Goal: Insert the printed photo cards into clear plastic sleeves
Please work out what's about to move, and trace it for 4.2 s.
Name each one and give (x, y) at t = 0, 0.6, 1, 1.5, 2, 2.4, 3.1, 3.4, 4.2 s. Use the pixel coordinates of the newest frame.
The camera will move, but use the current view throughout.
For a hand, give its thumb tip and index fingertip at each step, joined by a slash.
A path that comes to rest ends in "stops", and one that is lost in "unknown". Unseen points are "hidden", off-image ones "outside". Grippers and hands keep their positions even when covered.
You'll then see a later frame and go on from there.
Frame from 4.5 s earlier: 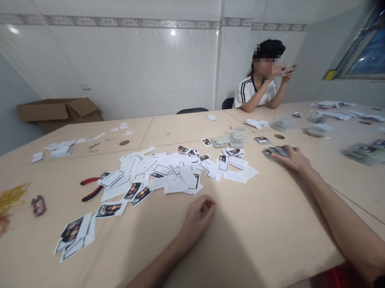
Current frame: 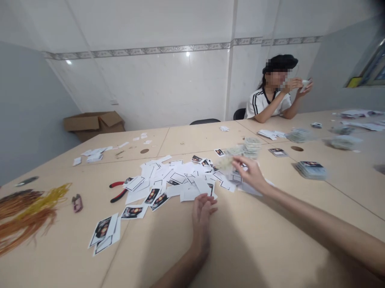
bunch of clear plastic sleeves: (225, 164) (219, 196) (214, 204) (229, 216) (229, 223) (229, 222) (229, 224) stops
printed photo card: (219, 166) (219, 166) (219, 166) (219, 166) (215, 166) (214, 166) (209, 160) (208, 163) (199, 172)
left hand: (208, 202)/(208, 196) (218, 202)/(217, 194) (218, 210)/(211, 193) (228, 220)/(232, 209) (226, 219)/(233, 216) stops
right hand: (234, 164)/(229, 162) (227, 205)/(220, 199) (224, 213)/(216, 203) (228, 172)/(220, 168) (218, 169)/(213, 165) (213, 163)/(210, 161) (219, 153)/(217, 152) (217, 156)/(217, 156) (210, 156)/(212, 159)

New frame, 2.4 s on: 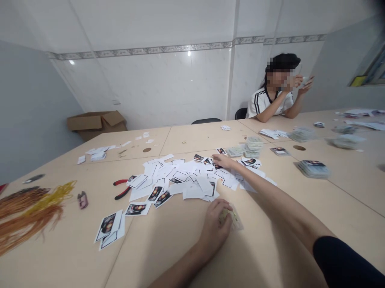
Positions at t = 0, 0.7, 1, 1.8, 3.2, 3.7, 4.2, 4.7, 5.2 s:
printed photo card: (217, 165) (212, 157) (212, 160) (203, 169) stops
right hand: (215, 162)/(212, 160) (221, 152)/(219, 151) (219, 155)/(219, 155) (212, 155)/(214, 158) (222, 155)/(220, 153) (223, 153)/(222, 153) (218, 160)/(218, 156) (219, 164)/(218, 156) (225, 161)/(223, 155)

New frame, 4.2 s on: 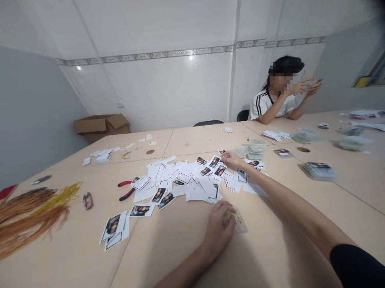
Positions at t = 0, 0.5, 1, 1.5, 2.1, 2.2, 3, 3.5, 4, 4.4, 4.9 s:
bunch of clear plastic sleeves: (237, 221) (238, 221) (238, 220) (237, 220) (226, 217) (226, 217) hidden hidden hidden hidden hidden
printed photo card: hidden hidden hidden (232, 162) (241, 220) (240, 218) (242, 224) (245, 226) (241, 213) (236, 207) (239, 205)
left hand: (232, 219)/(238, 216) (232, 218)/(239, 216) (231, 219)/(239, 216) (232, 218)/(239, 216) (236, 218)/(234, 204) (235, 216)/(235, 205) (236, 219)/(244, 208) (237, 220)/(244, 214) (236, 217)/(242, 214) (235, 217)/(242, 215) (237, 217)/(243, 217)
right hand: (221, 161)/(221, 157) (223, 166)/(221, 157) (228, 162)/(226, 156) (232, 157)/(234, 154) (244, 203)/(242, 200) (245, 202)/(243, 199) (245, 210)/(238, 201) (244, 210)/(238, 201) (246, 206)/(240, 199) (246, 203)/(242, 199) (247, 204)/(242, 196)

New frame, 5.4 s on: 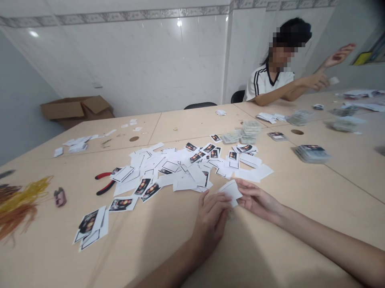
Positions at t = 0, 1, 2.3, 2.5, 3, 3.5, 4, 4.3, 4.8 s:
printed photo card: (229, 194) (232, 192) (231, 208) (229, 208) (229, 209) (232, 205) (233, 204) hidden hidden
white backing paper: hidden hidden hidden hidden (222, 196) (224, 194) (225, 192) stops
left hand: (225, 211)/(233, 210) (228, 217)/(235, 214) (224, 205)/(224, 200) (223, 205)/(224, 200) (223, 207)/(227, 206) (225, 212)/(232, 215) (229, 216)/(235, 220) (233, 224)/(238, 228) (231, 223)/(237, 229)
right hand: (239, 190)/(234, 183) (244, 178)/(239, 173) (234, 203)/(226, 193) (234, 205)/(226, 193) (233, 203)/(228, 191) (234, 198)/(232, 189) (235, 196)/(236, 191) (236, 192)/(238, 188) (235, 195)/(232, 193)

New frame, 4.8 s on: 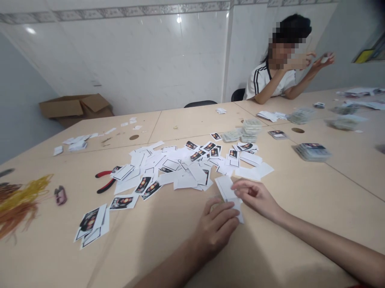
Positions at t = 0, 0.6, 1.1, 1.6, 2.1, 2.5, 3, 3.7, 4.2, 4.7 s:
bunch of clear plastic sleeves: (217, 206) (217, 204) (218, 202) (219, 202) (224, 208) (225, 210) stops
white backing paper: (227, 190) (227, 193) (228, 191) (229, 188) (243, 164) (245, 168) stops
left hand: (231, 221)/(238, 227) (234, 226)/(241, 232) (234, 227)/(241, 233) (233, 227)/(242, 231) (217, 198)/(212, 194) (220, 200)/(211, 194) (220, 202)/(215, 197) (220, 201)/(216, 197) (222, 202)/(216, 187) (223, 202)/(216, 187)
right hand: (235, 193)/(232, 191) (236, 191)/(230, 190) (237, 188)/(231, 188) (238, 186)/(232, 184) (248, 170)/(247, 161) (238, 198)/(235, 174) (237, 201)/(235, 202) (239, 194)/(234, 185) (236, 203)/(232, 189) (237, 200)/(232, 199)

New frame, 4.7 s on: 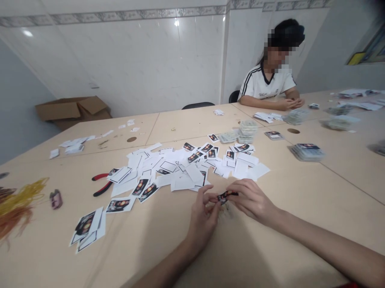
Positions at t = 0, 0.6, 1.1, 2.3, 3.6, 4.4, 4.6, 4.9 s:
printed photo card: (225, 197) (225, 200) (226, 198) (242, 189) (239, 203) stops
left hand: (220, 204)/(213, 188) (223, 204)/(211, 187) (225, 208)/(207, 182) (226, 221)/(221, 194) (232, 218)/(223, 191) (239, 220)/(231, 197) stops
right hand: (234, 201)/(229, 201) (232, 203)/(228, 203) (234, 203)/(230, 203) (240, 184)/(238, 185) (233, 213)/(229, 194) (234, 216)/(226, 199) stops

